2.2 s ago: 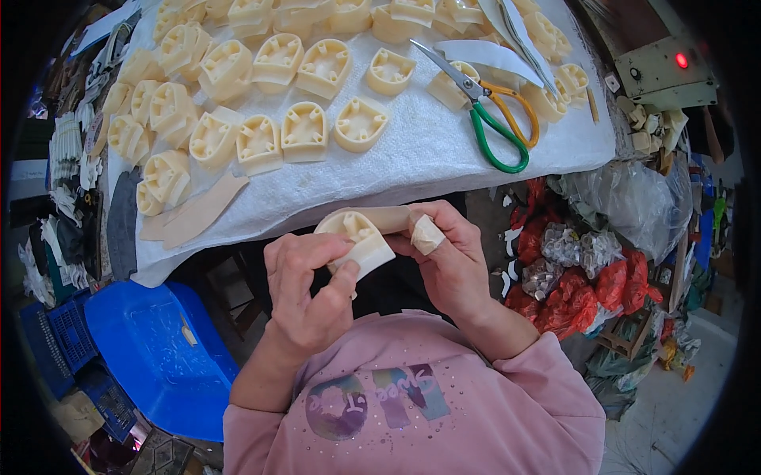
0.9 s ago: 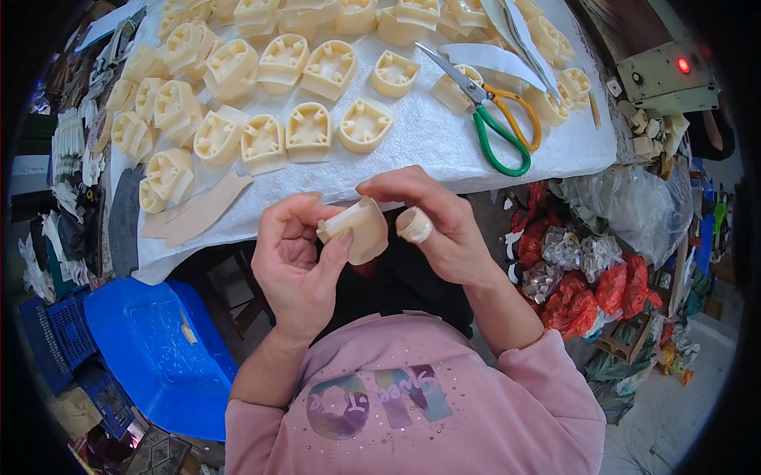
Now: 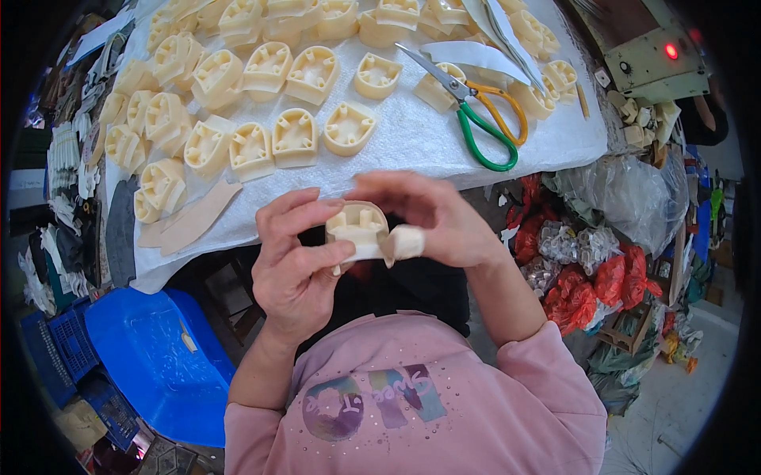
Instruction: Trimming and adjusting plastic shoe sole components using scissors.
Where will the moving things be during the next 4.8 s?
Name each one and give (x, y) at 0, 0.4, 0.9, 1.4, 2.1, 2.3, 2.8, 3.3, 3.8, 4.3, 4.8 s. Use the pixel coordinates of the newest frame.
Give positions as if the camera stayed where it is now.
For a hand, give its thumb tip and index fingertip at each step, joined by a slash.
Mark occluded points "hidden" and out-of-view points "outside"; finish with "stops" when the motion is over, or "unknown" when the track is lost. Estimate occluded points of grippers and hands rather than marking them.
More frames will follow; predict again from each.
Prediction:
cream plastic shoe heel with beige covering: (358, 232) (359, 235) (340, 264) (339, 261) (350, 264) (330, 246) (323, 241) (343, 221) (345, 239) (349, 237) (353, 230)
left hand: (358, 257)/(348, 247) (315, 242)/(328, 170) (304, 226)/(342, 193) (334, 249)/(334, 197) (320, 236)/(318, 178) (301, 224)/(301, 175) (262, 228)/(305, 180) (354, 280)/(291, 175) (348, 254)/(338, 202) (365, 242)/(334, 203) (359, 238)/(336, 189)
right hand: (380, 248)/(356, 182) (375, 254)/(364, 186) (359, 289)/(339, 207) (354, 284)/(331, 221) (335, 245)/(320, 236) (341, 258)/(318, 204) (349, 242)/(320, 204) (339, 257)/(335, 191) (362, 194)/(353, 203) (367, 208)/(348, 198) (369, 206)/(346, 186)

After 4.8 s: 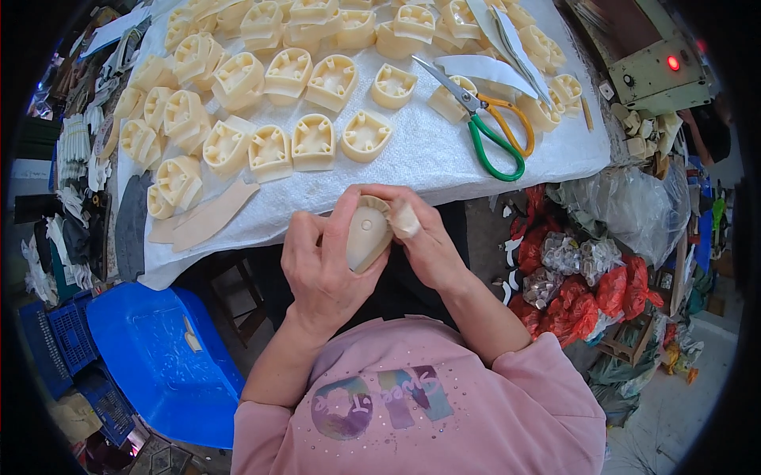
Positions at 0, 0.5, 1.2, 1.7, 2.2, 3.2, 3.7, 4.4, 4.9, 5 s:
cream plastic shoe heel with beige covering: (366, 234) (362, 230) (322, 229) (317, 232) (320, 239) (319, 237) (378, 200) (371, 193) stops
scissors with green and yellow handles: (476, 108) (476, 108) (474, 106) (443, 270) (423, 280) (445, 276) (533, 178) (496, 145) (476, 139) (488, 130)
left hand: (370, 242)/(352, 194) (373, 244)/(352, 185) (317, 270)/(323, 184) (345, 265)/(298, 201) (348, 264)/(301, 214) (347, 264)/(294, 213) (376, 223)/(366, 177) (370, 218)/(364, 167) stops
right hand: (382, 211)/(360, 191) (389, 228)/(364, 183) (506, 155)/(499, 113) (432, 310)/(427, 249) (425, 316)/(409, 269) (428, 313)/(429, 247) (503, 207)/(497, 141) (485, 157)/(487, 116) (460, 154)/(459, 109) (465, 147)/(463, 106)

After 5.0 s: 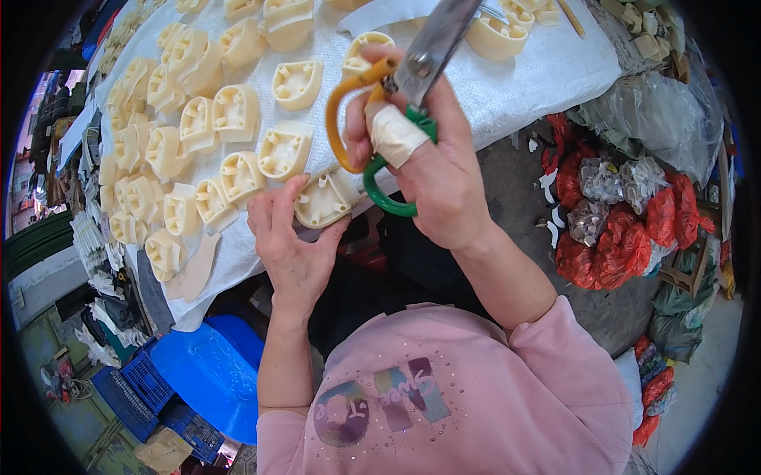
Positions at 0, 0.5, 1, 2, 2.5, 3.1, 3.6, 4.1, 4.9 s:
cream plastic shoe heel with beige covering: (325, 198) (327, 197) (319, 202) (302, 218) (290, 222) (360, 243) (309, 217) (304, 232) (306, 244)
scissors with green and yellow handles: (403, 93) (454, 92) (401, 122) (515, 99) (435, 129) (392, 190) (350, 234) (454, 219) (406, 274)
left hand: (340, 220)/(305, 180) (338, 219)/(303, 178) (339, 221)/(301, 180) (323, 245)/(275, 199) (316, 250)/(260, 205) (347, 292)/(339, 192) (283, 275)/(304, 175) (320, 271)/(271, 204) (323, 264)/(279, 225)
right hand: (369, 132)/(357, 77) (403, 122)/(389, 59) (366, 136)/(362, 85) (498, 118)/(477, 53) (460, 174)/(438, 93) (424, 232)/(411, 176) (436, 224)/(417, 205) (440, 279)/(432, 206) (417, 316)/(398, 267)

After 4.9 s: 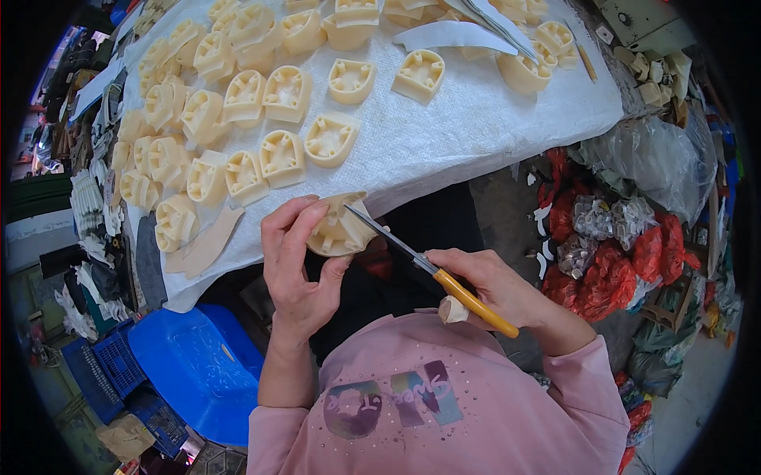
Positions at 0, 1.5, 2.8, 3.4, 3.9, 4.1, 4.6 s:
cream plastic shoe heel with beige covering: (340, 227) (352, 200) (345, 196) (344, 188) (342, 189) (346, 188) (244, 260)
scissors with green and yellow handles: (429, 267) (520, 161) (484, 116) (469, 144) (450, 123) (481, 99) (443, 90)
left hand: (351, 250)/(319, 203) (345, 230)/(339, 178) (344, 224)/(330, 173) (344, 212)/(329, 165) (343, 213)/(330, 164) (343, 213)/(331, 164) (262, 280)/(223, 250)
right hand: (436, 307)/(421, 261) (518, 217)/(499, 140) (462, 148)/(456, 86) (440, 191)/(436, 117) (425, 166)/(414, 104) (449, 137)/(457, 74) (444, 112)/(448, 70)

